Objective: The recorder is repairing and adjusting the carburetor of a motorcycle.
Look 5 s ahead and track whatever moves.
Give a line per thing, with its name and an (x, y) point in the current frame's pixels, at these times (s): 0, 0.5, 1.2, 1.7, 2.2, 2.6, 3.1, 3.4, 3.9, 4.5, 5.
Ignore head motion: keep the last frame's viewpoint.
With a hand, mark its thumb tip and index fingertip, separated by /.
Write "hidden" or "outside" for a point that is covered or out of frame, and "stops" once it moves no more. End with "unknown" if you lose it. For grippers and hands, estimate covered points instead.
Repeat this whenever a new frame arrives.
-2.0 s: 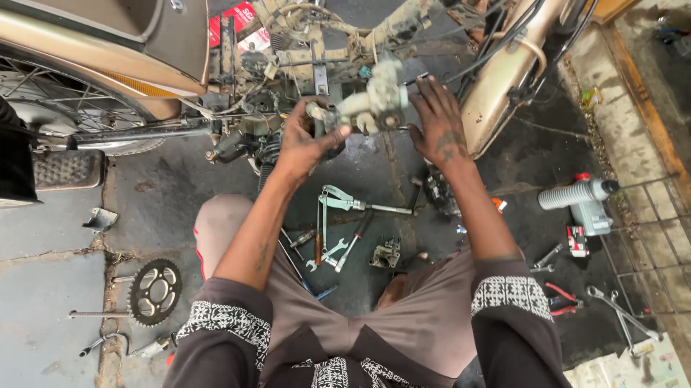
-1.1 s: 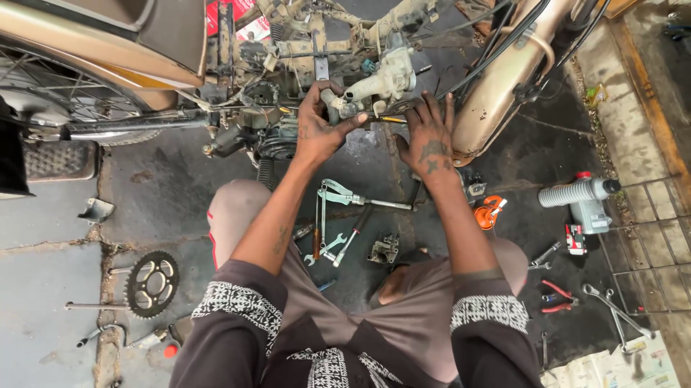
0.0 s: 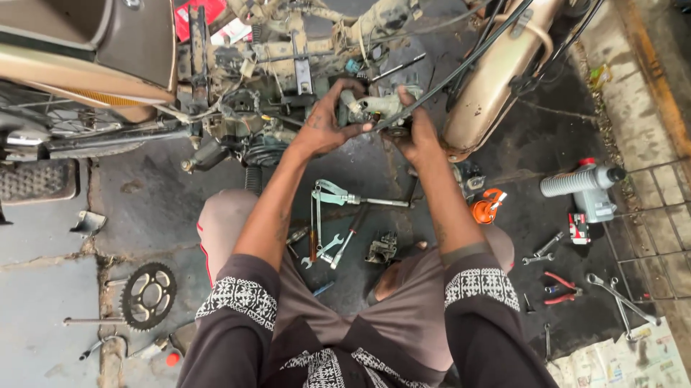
grey metal carburetor with intake pipe: (391, 105) (399, 112) (416, 114) (431, 107) (435, 140) (410, 151) (396, 157) (375, 159) (343, 162) (352, 157) (353, 156)
left hand: (373, 136)/(360, 90) (326, 138)/(334, 109) (357, 135)/(344, 104) (340, 146)/(334, 120) (340, 149)/(329, 117) (382, 191)/(373, 160) (377, 198)/(375, 166) (386, 200)/(370, 144) (352, 151)/(357, 150) (361, 144)/(353, 154) (362, 144)/(351, 152)
right hand: (405, 90)/(390, 98) (413, 99)/(408, 98) (431, 93)/(422, 96) (449, 93)/(432, 94) (450, 132)/(441, 118) (402, 173)/(407, 121) (387, 180)/(388, 140) (364, 179)/(377, 129) (409, 106)/(413, 102) (352, 80)/(359, 63) (361, 75)/(366, 60)

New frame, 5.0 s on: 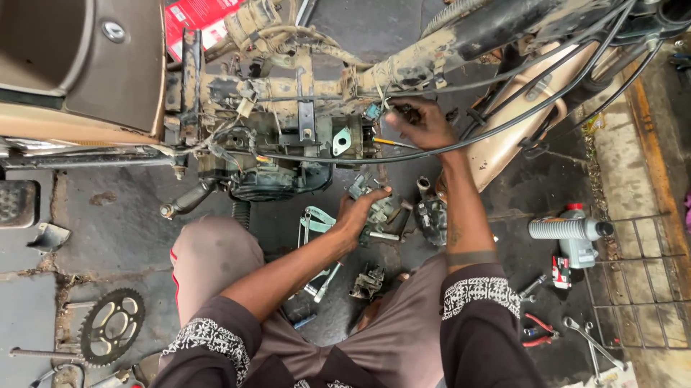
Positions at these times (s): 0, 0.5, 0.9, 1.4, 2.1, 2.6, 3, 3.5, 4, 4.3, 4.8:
grey metal carburetor with intake pipe: (373, 198) (372, 199) (370, 195) (364, 200) (358, 204) (362, 204) (369, 203) stops
throttle slide with teal cap on cable: (373, 111) (370, 108) (378, 105) (388, 99) (389, 102) (426, 92) (393, 108) (417, 101) (393, 119) (385, 121) (414, 114)
left hand: (386, 191)/(367, 191) (388, 192)/(366, 190) (387, 191)/(358, 189) (379, 196)/(352, 193) (377, 201)/(351, 197) (379, 202)/(352, 198) (386, 202)/(345, 196) (390, 201)/(348, 194) (390, 204)/(350, 195) (390, 206)/(370, 198) (389, 202)/(361, 196)
right hand: (387, 120)/(392, 104) (368, 117)/(385, 105) (376, 113)/(389, 107) (385, 104)/(397, 97) (385, 108)/(396, 105) (421, 98)/(416, 96) (390, 120)/(399, 100) (401, 104)/(404, 96) (366, 118)/(394, 101) (362, 107)/(383, 101) (390, 111)/(398, 93)

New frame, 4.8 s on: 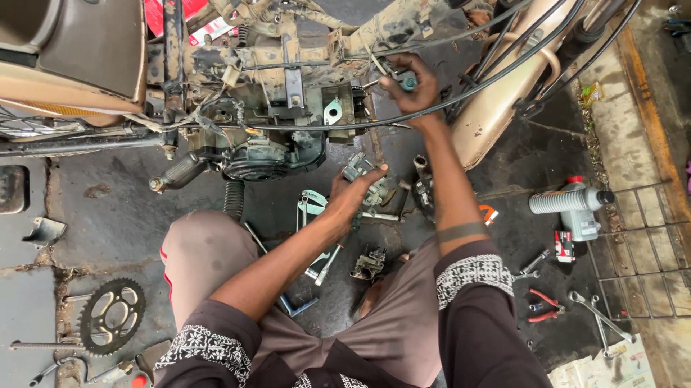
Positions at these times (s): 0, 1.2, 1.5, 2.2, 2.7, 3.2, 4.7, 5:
grey metal carburetor with intake pipe: (366, 179) (358, 171) (363, 172) (356, 168) (360, 171) stops
throttle slide with teal cap on cable: (407, 81) (400, 76) (414, 75) (416, 82) (404, 100) (393, 120) (405, 127) (402, 129)
left hand: (385, 171)/(357, 170) (378, 168)/(334, 165) (380, 167)/(336, 165) (374, 166)/(331, 159) (378, 170)/(334, 161) (380, 172)/(336, 161) (365, 200)/(375, 149) (366, 201)/(378, 152)
right hand: (382, 78)/(389, 60) (396, 75)/(398, 58) (402, 74)/(405, 67) (400, 83)/(405, 81) (388, 106)/(390, 92) (378, 109)/(397, 70) (399, 136)/(394, 120) (396, 135)/(396, 120)

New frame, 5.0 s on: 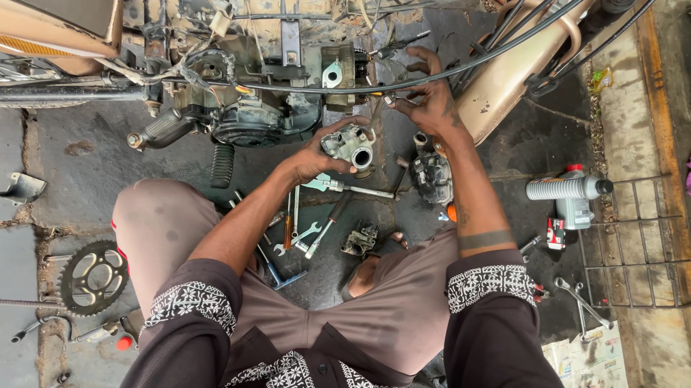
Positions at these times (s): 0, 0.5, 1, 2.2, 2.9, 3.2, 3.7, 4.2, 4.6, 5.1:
grey metal carburetor with intake pipe: (349, 148) (348, 139) (349, 139) (356, 157) (357, 156) (356, 153) (352, 140) (358, 126) (360, 133) (368, 122)
throttle slide with teal cap on cable: (397, 99) (393, 101) (399, 101) (404, 96) (396, 75) (387, 53) (387, 56) (395, 52) (394, 53) (388, 37)
left hand: (353, 176)/(368, 124) (356, 168)/(362, 116) (357, 167)/(365, 116) (351, 192)/(381, 141) (354, 188)/(380, 145) (355, 187)/(377, 146) (354, 175)/(376, 128) (360, 152)/(345, 112) (362, 165)/(381, 113) (383, 147)/(357, 108)
right hand: (390, 106)/(392, 89) (392, 106)/(386, 93) (396, 106)/(390, 74) (398, 102)/(392, 84) (391, 73)/(405, 76) (380, 67)/(397, 33) (382, 61)/(387, 47) (386, 61)/(394, 44) (388, 62)/(394, 44) (391, 42)/(391, 33)

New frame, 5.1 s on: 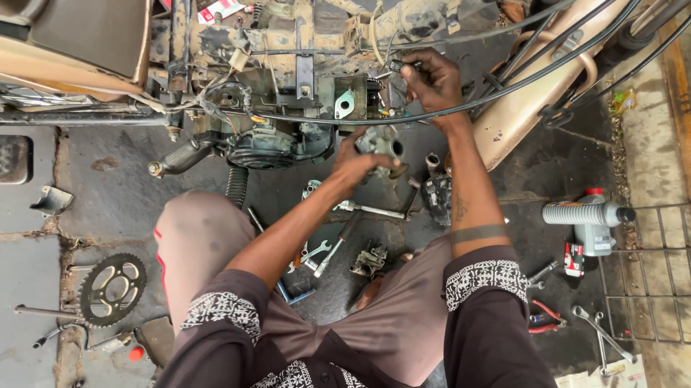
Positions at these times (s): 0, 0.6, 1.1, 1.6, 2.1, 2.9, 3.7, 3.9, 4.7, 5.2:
grey metal carburetor with intake pipe: (380, 144) (388, 135) (401, 108) (405, 109) (406, 108) (407, 106) (406, 102) (406, 106) (407, 119) (406, 120)
throttle slide with teal cap on cable: (399, 67) (393, 76) (406, 78) (403, 82) (404, 83) (404, 85) (419, 77) (417, 77) (409, 86) (407, 92)
left hand: (393, 169)/(370, 130) (402, 148)/(367, 121) (413, 131)/(383, 90) (417, 128)/(391, 86) (420, 123)/(393, 87) (425, 122)/(395, 78) (425, 128)/(383, 97) (430, 132)/(385, 102) (425, 139)/(394, 103) (425, 137)/(394, 104)
right hand: (403, 71)/(402, 63) (394, 79)/(389, 69) (404, 84)/(399, 83) (401, 87)/(399, 94) (405, 88)/(404, 93) (412, 92)/(406, 76) (418, 78)/(425, 70) (418, 79)/(412, 70) (414, 83)/(412, 74) (409, 84)/(409, 82)

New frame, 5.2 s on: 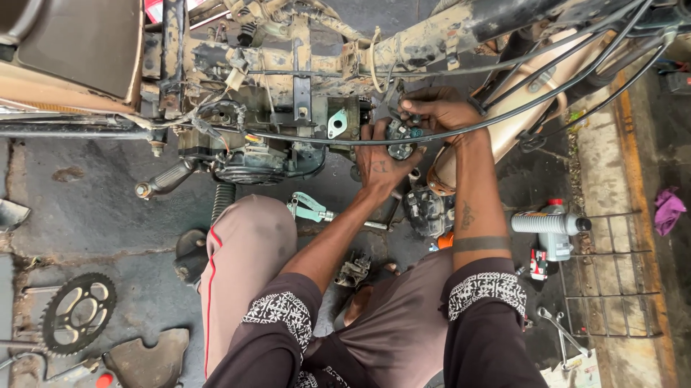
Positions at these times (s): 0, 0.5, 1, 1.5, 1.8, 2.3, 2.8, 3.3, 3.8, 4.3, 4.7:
grey metal carburetor with intake pipe: (401, 138) (390, 133) (392, 133) (393, 136) (395, 135) (392, 133) (392, 133) (391, 131) stops
throttle slide with teal cap on cable: (402, 111) (393, 106) (392, 109) (391, 110) (393, 111) (388, 109) stops
left hand: (418, 155)/(388, 122) (417, 152)/(381, 112) (420, 157)/(390, 120) (423, 156)/(377, 114) (422, 152)/(376, 114) (423, 150)/(380, 117) (422, 151)/(378, 118) (420, 149)/(376, 117) stops
right hand: (405, 104)/(403, 101) (403, 99)/(395, 93) (397, 106)/(394, 99) (395, 111)/(390, 100) (397, 112)/(394, 100) (393, 112)/(389, 103) (388, 102)/(394, 111) (385, 103)/(391, 110) (383, 105)/(394, 114) (388, 102)/(391, 107) (391, 103)/(385, 95)

